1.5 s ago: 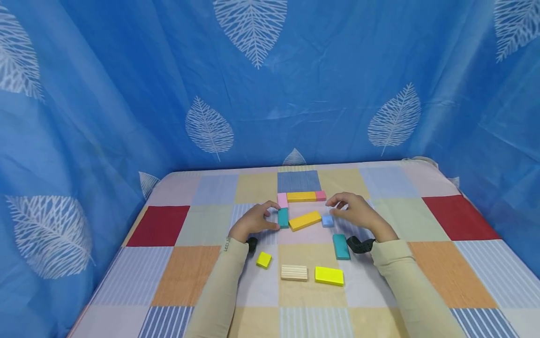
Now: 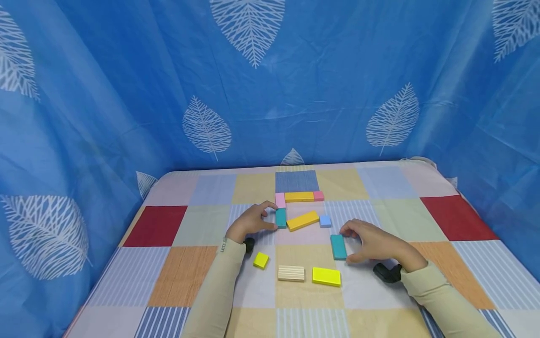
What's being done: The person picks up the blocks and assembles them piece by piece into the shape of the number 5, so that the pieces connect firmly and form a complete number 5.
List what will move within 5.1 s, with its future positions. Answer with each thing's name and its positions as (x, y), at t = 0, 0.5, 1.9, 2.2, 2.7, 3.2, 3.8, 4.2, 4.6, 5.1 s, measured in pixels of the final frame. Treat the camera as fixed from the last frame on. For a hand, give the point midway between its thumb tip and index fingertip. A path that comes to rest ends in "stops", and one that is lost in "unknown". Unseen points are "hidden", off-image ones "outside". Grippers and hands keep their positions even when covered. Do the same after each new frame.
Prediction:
teal rectangular block: (338, 247) (338, 246) (328, 238) (328, 236) (327, 236) (327, 236) (327, 236) (326, 230) stops
right hand: (345, 251) (344, 250) (336, 242) (336, 240) (335, 241) (335, 241) (336, 240) (334, 235) (330, 246) (328, 262)

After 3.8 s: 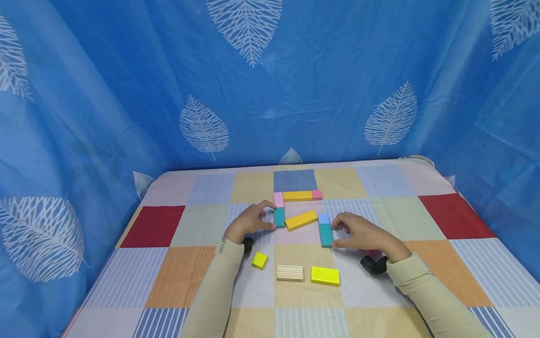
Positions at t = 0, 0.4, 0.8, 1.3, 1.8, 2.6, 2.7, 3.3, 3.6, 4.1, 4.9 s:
yellow rectangular block: (325, 276) (325, 276) (325, 276) (325, 276) (325, 275) (324, 269) (323, 268) (322, 260) (322, 258) stops
right hand: (335, 239) (333, 235) (329, 245) (326, 262) (326, 275) (325, 275) (324, 274) (323, 265) (323, 263) (321, 261) (322, 259)

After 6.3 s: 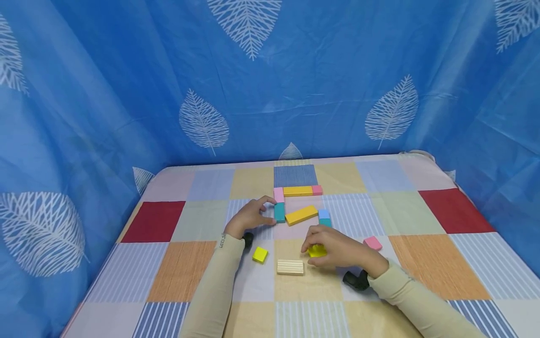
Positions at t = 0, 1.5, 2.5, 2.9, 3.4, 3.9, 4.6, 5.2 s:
striped natural wood block: (290, 267) (291, 265) (294, 255) stops
right hand: (308, 260) (298, 267) (301, 258) (302, 256) (303, 256) (302, 257) (304, 249) (322, 235)

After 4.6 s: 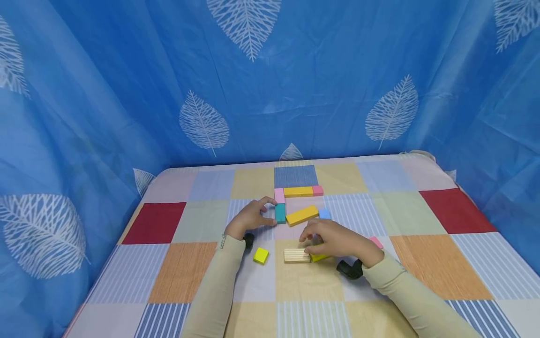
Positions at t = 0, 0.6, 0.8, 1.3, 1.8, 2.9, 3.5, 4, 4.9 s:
left hand: (278, 215) (278, 214) (279, 209) (277, 223) (270, 236) (259, 248) (258, 254) (258, 256) (264, 258)
right hand: (305, 250) (323, 236) (332, 234) (353, 231) (367, 229) (379, 244) stops

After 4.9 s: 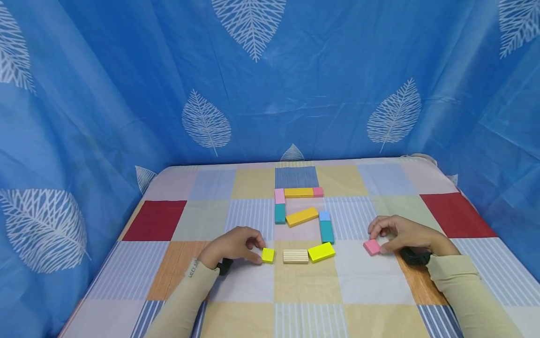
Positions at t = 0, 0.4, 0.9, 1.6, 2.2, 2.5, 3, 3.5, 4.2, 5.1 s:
small pink square block: (372, 247) (372, 247) (372, 247) (372, 248) (370, 246) (365, 242) (352, 238) (339, 231) (323, 228) (302, 230)
right hand: (380, 248) (380, 247) (380, 247) (379, 249) (377, 246) (372, 242) (358, 237) (344, 233) (328, 231) (307, 231)

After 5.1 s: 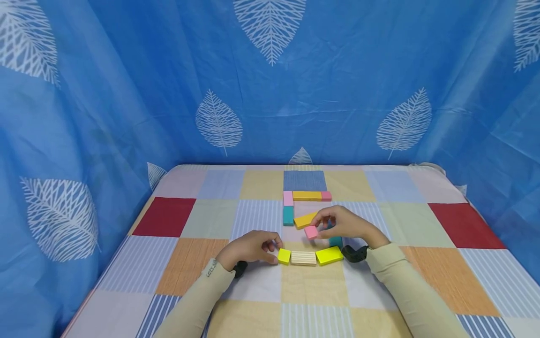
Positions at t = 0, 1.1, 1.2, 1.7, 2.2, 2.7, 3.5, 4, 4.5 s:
small pink square block: (311, 232) (294, 238) (292, 238) stops
left hand: (280, 259) (279, 259) (279, 259) (279, 259) (280, 259) (281, 259) (277, 252) (287, 239) (291, 240)
right hand: (317, 233) (298, 240) (296, 240) (292, 239) (308, 230) (330, 239) (337, 256) stops

